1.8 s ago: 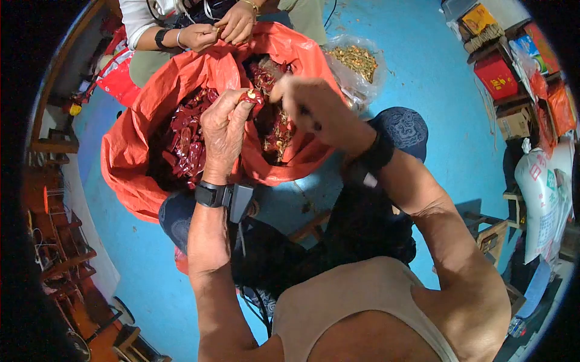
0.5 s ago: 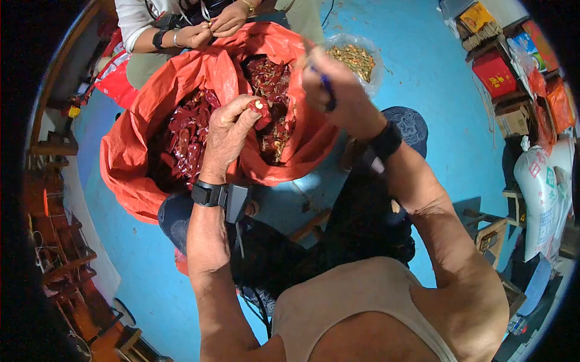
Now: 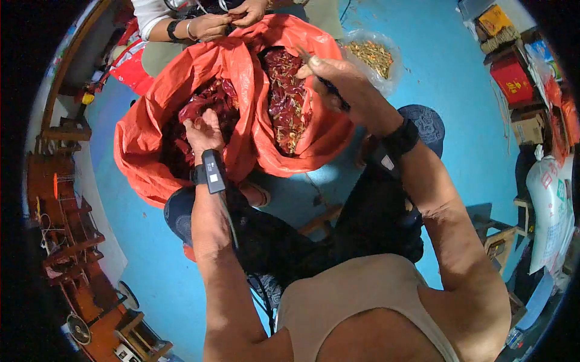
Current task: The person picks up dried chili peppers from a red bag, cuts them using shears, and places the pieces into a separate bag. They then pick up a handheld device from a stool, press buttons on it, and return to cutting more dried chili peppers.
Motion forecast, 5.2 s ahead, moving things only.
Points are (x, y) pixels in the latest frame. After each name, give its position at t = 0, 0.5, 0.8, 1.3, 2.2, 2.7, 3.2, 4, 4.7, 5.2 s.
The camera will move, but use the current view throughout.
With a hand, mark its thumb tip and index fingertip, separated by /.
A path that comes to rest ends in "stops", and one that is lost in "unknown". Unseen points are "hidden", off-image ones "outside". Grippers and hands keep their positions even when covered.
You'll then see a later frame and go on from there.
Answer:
small blue-handled shears: (324, 83) (315, 108) (308, 100) (301, 95) (311, 100) (309, 90) (325, 76) (328, 71) (302, 87) (309, 86)
red woven bag of trimmed chilies: (186, 122) (186, 122) (186, 122) (187, 126) (192, 124) (192, 122) (192, 122) (173, 126) (160, 124) (180, 118)
left hand: (191, 111)/(205, 109) (264, 99)/(270, 101) (229, 133)/(228, 115) (172, 172)/(172, 162) (172, 136)/(173, 122) (224, 157)/(220, 148) (237, 129)/(231, 132) (215, 111)/(218, 118) (174, 94)/(177, 100) (248, 105)/(253, 114)
right hand: (317, 61)/(303, 82) (314, 114)/(323, 103) (311, 110)/(315, 93) (304, 106)/(306, 89) (309, 111)/(319, 100) (312, 101)/(317, 86) (325, 87)/(335, 73) (323, 85)/(330, 72) (302, 95)/(310, 85) (310, 95)/(320, 84)

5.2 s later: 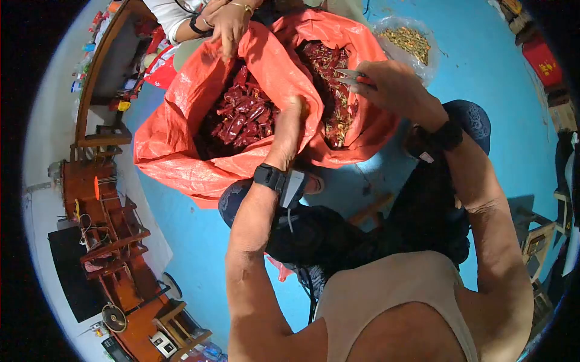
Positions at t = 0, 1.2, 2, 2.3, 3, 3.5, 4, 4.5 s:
small blue-handled shears: (355, 79) (343, 90) (341, 99) (336, 103) (329, 106) (357, 69) (395, 60) (397, 60)
red woven bag of trimmed chilies: (227, 116) (207, 122) (217, 112) (222, 116) (219, 116) (219, 116) (220, 124) (215, 122)
left hand: (295, 99)/(301, 108) (247, 92)/(243, 96) (204, 110)/(198, 94) (181, 117)/(173, 111) (226, 130)/(221, 110) (249, 108)/(251, 87) (269, 84)/(270, 76) (325, 100)/(322, 92)
right hand: (357, 87)/(365, 76) (346, 100)/(353, 89) (347, 111)/(347, 95) (342, 113)/(345, 100) (335, 116)/(337, 102) (357, 81)/(359, 67) (393, 71)/(404, 61) (398, 71)/(410, 64)

